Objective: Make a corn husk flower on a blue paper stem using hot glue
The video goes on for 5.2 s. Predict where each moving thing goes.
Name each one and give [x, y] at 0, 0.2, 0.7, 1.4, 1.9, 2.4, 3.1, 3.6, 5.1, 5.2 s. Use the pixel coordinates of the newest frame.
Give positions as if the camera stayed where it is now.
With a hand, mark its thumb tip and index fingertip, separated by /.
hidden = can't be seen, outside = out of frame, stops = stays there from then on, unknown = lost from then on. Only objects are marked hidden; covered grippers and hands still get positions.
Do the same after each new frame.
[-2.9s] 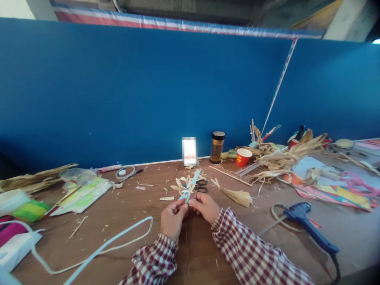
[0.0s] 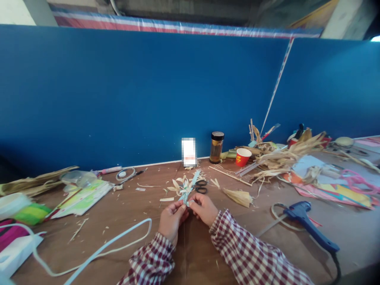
left hand: [189, 204]/[186, 202] [189, 204]/[186, 201] [187, 204]/[185, 201] [190, 206]/[188, 203] [191, 206]/[188, 204] [189, 204]/[187, 203] [189, 204]/[187, 203] [190, 204]/[187, 202] [190, 216]/[189, 205] [190, 217]/[188, 203]
right hand: [188, 202]/[190, 204] [188, 202]/[190, 203] [193, 193]/[193, 198] [191, 197]/[191, 199] [191, 197]/[193, 200] [191, 197]/[193, 200] [188, 201]/[192, 199] [187, 203]/[196, 202] [193, 211]/[195, 212] [193, 212]/[195, 213]

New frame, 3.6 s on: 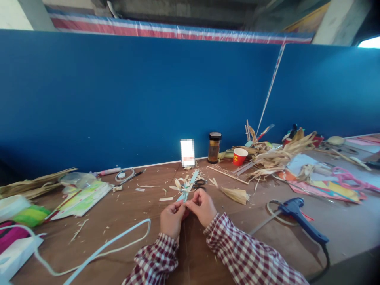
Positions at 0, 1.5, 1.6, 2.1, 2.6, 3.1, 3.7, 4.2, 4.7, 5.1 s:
corn husk flower on blue paper stem: [186, 190] [188, 195] [188, 196] [185, 196] stops
small corn husk bud on blue strip: hidden hidden hidden hidden hidden hidden [190, 201] [192, 203] [204, 200] [204, 198]
left hand: [189, 202]/[186, 201] [189, 214]/[188, 204] [189, 215]/[187, 202] [190, 217]/[189, 205] [186, 225]/[193, 218] [187, 227]/[195, 219] [187, 227]/[194, 222] [188, 228]/[193, 227] [189, 229]/[194, 227] [195, 234]/[194, 227]
right hand: [187, 202]/[195, 200] [193, 209]/[194, 210] [193, 210]/[195, 211] [194, 212]/[195, 213] [194, 211]/[195, 212] [196, 212]/[196, 213] [194, 211]/[190, 210] [200, 209]/[195, 210] [209, 207]/[202, 201] [291, 221]/[289, 215]

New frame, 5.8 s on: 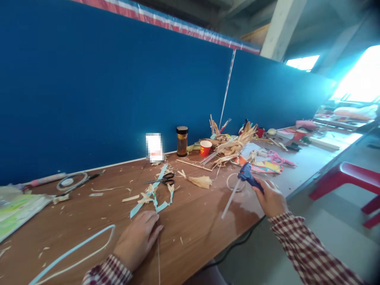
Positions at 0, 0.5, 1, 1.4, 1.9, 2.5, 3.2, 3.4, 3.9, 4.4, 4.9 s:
blue hot glue gun: [248, 176] [238, 179] [185, 196] [177, 203] [176, 203] [177, 200] [177, 199] [176, 203] stops
right hand: [255, 185]/[255, 178] [241, 187]/[239, 188] [189, 199]/[186, 210] [181, 204]/[181, 217] stops

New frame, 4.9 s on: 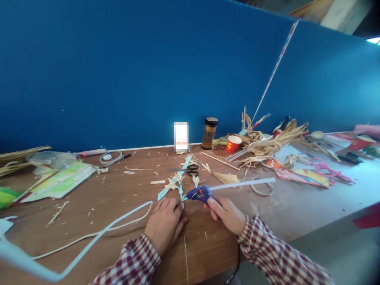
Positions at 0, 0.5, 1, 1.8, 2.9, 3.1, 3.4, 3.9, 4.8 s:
blue hot glue gun: [203, 196] [202, 196] [202, 198] [203, 198] [274, 188] [268, 187] stops
small corn husk bud on blue strip: [196, 181] [196, 181] [196, 181] [196, 181] [196, 181] [196, 181] [196, 181] [194, 183] [183, 184]
right hand: [208, 198]/[208, 213] [209, 199]/[210, 217] [208, 201]/[208, 217] [208, 201]/[206, 214] [279, 197]/[279, 191] [276, 197]/[275, 190] [281, 198]/[278, 192] [196, 184]/[199, 180] [186, 182]/[188, 182]

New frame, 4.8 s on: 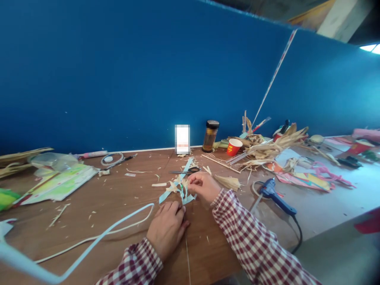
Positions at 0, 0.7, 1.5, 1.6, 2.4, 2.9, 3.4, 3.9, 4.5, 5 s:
right hand: [188, 186]/[190, 185] [190, 190]/[191, 190] [188, 190]/[188, 190] stops

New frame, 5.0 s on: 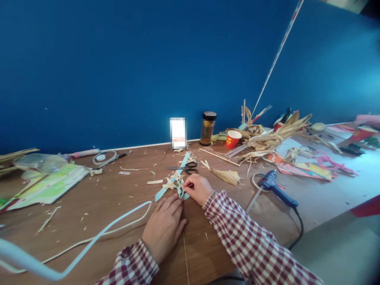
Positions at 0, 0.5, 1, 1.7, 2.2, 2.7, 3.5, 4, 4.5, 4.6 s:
right hand: [185, 188]/[185, 188] [185, 188]/[184, 188] [186, 191]/[192, 196] [186, 190]/[187, 194] [185, 188]/[188, 192] [190, 192]/[187, 191] [189, 193]/[187, 192] stops

